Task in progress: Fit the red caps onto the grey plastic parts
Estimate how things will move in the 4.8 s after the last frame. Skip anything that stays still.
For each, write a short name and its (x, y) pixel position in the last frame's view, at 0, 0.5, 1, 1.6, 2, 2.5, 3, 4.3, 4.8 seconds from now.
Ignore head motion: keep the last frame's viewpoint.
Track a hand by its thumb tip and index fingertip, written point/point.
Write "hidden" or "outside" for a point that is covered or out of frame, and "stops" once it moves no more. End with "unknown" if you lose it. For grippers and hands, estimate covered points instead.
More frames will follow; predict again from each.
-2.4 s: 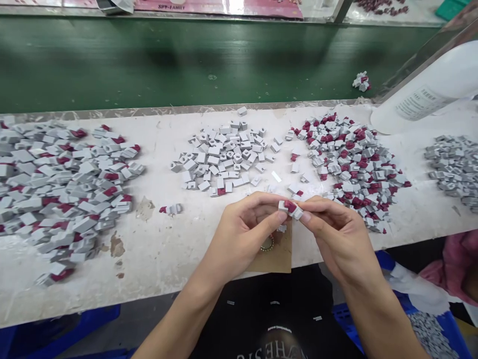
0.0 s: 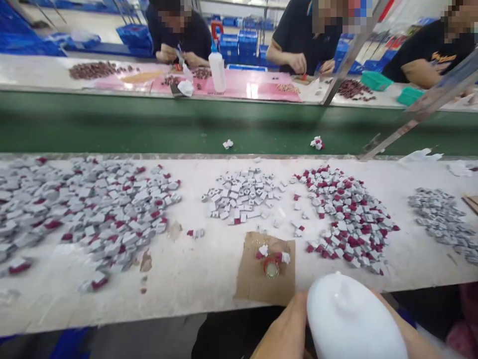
large white glue bottle: (370, 228) (310, 331) (303, 323) (302, 325) (304, 326) (307, 329) (308, 330) outside (404, 151)

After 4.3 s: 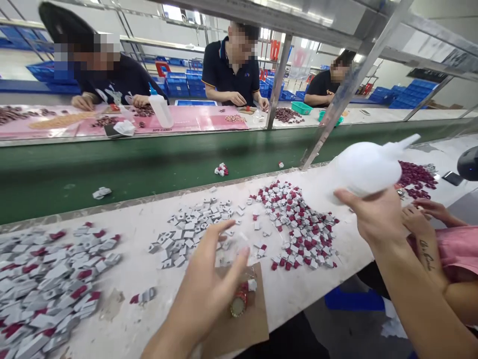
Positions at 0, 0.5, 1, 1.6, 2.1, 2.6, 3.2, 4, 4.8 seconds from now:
large white glue bottle: (364, 171) (327, 160) (322, 162) (317, 166) stops
bunch of red and grey parts: (222, 171) (222, 171) (212, 169) hidden hidden hidden hidden hidden hidden
grey part with red cap: (282, 165) (282, 165) (282, 165) (282, 175) (282, 187) (280, 243) (267, 277) (252, 308) (273, 251)
small grey plastic block: hidden hidden hidden hidden hidden hidden (197, 274) (204, 292) (247, 254)
left hand: (246, 244)/(235, 225) (221, 183)/(210, 172) (217, 173)/(213, 170) (241, 180)/(243, 183) (282, 218)/(285, 214) (213, 191)/(214, 189) (203, 272)/(206, 279) (208, 297)/(208, 289) (254, 260)/(251, 252)
right hand: (330, 190)/(348, 172) (314, 165)/(332, 159) unknown

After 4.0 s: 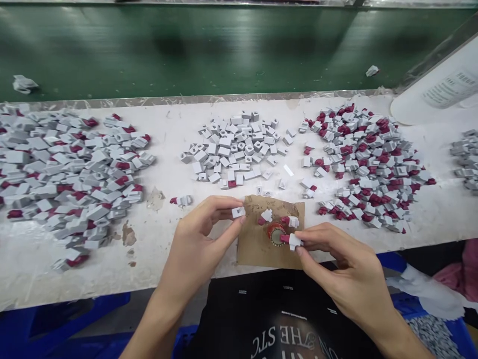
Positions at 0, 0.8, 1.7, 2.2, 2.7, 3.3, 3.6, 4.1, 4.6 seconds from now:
grey part with red cap: (291, 240) (342, 190) (309, 211) (304, 207) (353, 189) (342, 194) (388, 182) outside outside
small grey plastic block: (238, 211) (317, 181) (248, 207) (250, 215) (277, 194) (232, 205) hidden hidden hidden
left hand: (244, 217)/(243, 210) (325, 194)/(321, 182) (249, 215)/(250, 208) (249, 222)/(253, 216) (269, 207)/(277, 196) (231, 218)/(234, 210) unknown
right hand: (301, 248)/(294, 241) (341, 191)/(331, 185) (321, 218)/(308, 213) (317, 211)/(303, 206) (359, 190)/(355, 180) (355, 194)/(341, 189) unknown

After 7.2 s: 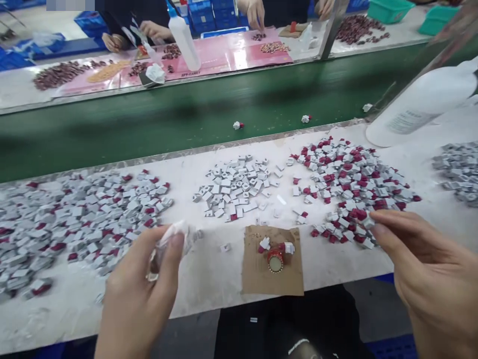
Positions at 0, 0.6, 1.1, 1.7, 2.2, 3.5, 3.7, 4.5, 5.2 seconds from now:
grey part with red cap: (367, 223) (303, 246) (294, 235) (290, 233) (252, 206) (109, 151) stops
small grey plastic block: (227, 246) (225, 250) (273, 231) (278, 233) (244, 206) hidden hidden hidden hidden
crumpled white tissue: (172, 244) (182, 257) (188, 264) stops
grey part with red cap: hidden hidden hidden hidden hidden (252, 177) (272, 193) (272, 263) (291, 240)
small grey plastic block: hidden hidden hidden hidden hidden hidden hidden (239, 244) (271, 234)
left hand: (186, 237)/(189, 233) (227, 249)/(234, 244) (294, 238)/(285, 227) (300, 244)/(292, 235) (263, 212)/(256, 206) (233, 163)/(234, 164) (233, 160)/(233, 161) (236, 245)/(244, 243) (279, 241)/(278, 232)
right hand: (369, 223)/(372, 217) (322, 238)/(321, 229) (309, 230)/(310, 225) (299, 234)/(296, 229) (263, 203)/(258, 193) (277, 185)/(279, 184) (287, 200)/(291, 190) (290, 270)/(282, 272) (310, 243)/(314, 240)

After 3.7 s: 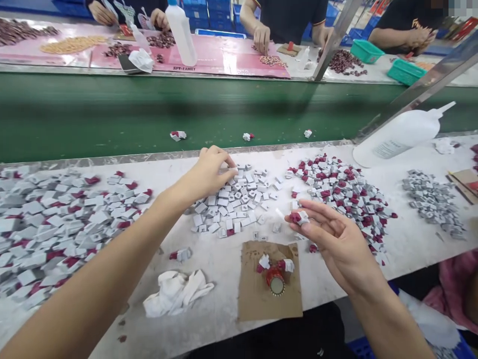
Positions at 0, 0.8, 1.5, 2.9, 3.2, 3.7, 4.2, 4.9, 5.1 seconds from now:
grey part with red cap: (298, 217) (287, 292) (318, 270) (165, 157) (156, 139) (167, 146) stops
small grey plastic block: hidden (238, 265) (284, 257) hidden hidden hidden hidden hidden hidden
grey part with red cap: (248, 137) (248, 137) (248, 137) (248, 137) (179, 134) (306, 226) (310, 258) (295, 290) (294, 291)
small grey plastic block: hidden hidden hidden hidden hidden hidden (215, 193) (255, 271) (258, 270)
left hand: (234, 170)/(233, 170) (235, 267)/(244, 264) (294, 266)/(292, 255) (174, 163)/(169, 160) (165, 146)/(158, 143) (202, 175)/(208, 163) (220, 201)/(213, 194) (265, 274)/(259, 268) (268, 274)/(261, 269)
right hand: (301, 220)/(300, 208) (298, 294)/(292, 298) (325, 266)/(328, 263) (202, 151)/(190, 142) (185, 141)/(174, 136) (305, 219)/(301, 221) (312, 264)/(311, 252) (300, 292)/(295, 292) (300, 292)/(295, 293)

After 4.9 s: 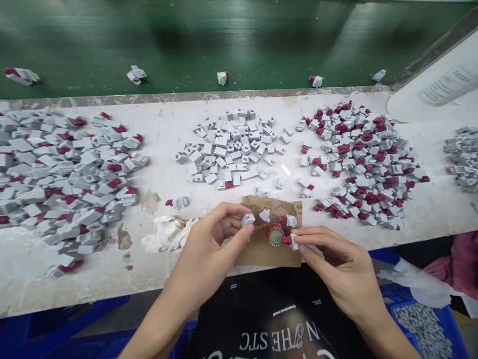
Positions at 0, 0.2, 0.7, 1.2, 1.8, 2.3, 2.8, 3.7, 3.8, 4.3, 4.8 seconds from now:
grey part with red cap: (291, 240) (291, 241) (290, 243) (313, 204) (290, 186) hidden (168, 53) outside stops
small grey plastic block: (249, 219) (252, 218) (253, 217) (281, 193) (279, 191) (241, 159) hidden hidden hidden hidden hidden
grey part with red cap: (316, 81) (316, 81) (316, 81) (316, 81) (316, 81) (316, 81) (254, 78) hidden hidden hidden hidden
grey part with red cap: (222, 78) (222, 78) (222, 78) (222, 78) (222, 78) (222, 78) (222, 78) (310, 103) (333, 112) (390, 158) (363, 168)
left hand: (260, 222)/(254, 217) (263, 222)/(255, 218) (265, 222)/(261, 213) (293, 197)/(288, 191) (295, 200)/(286, 192) (247, 164)/(250, 158) (182, 77)/(178, 75) (306, 142)/(308, 143) (320, 148)/(324, 149) (342, 178)/(351, 178) (296, 139)/(302, 130)
right hand: (297, 243)/(292, 242) (297, 243)/(292, 243) (297, 246)/(293, 246) (313, 207)/(316, 199) (297, 201)/(298, 192) (250, 158)/(245, 147) (249, 77)/(251, 77) (332, 128)/(327, 132) (340, 133)/(331, 134) (354, 165)/(330, 176) (345, 179)/(334, 185)

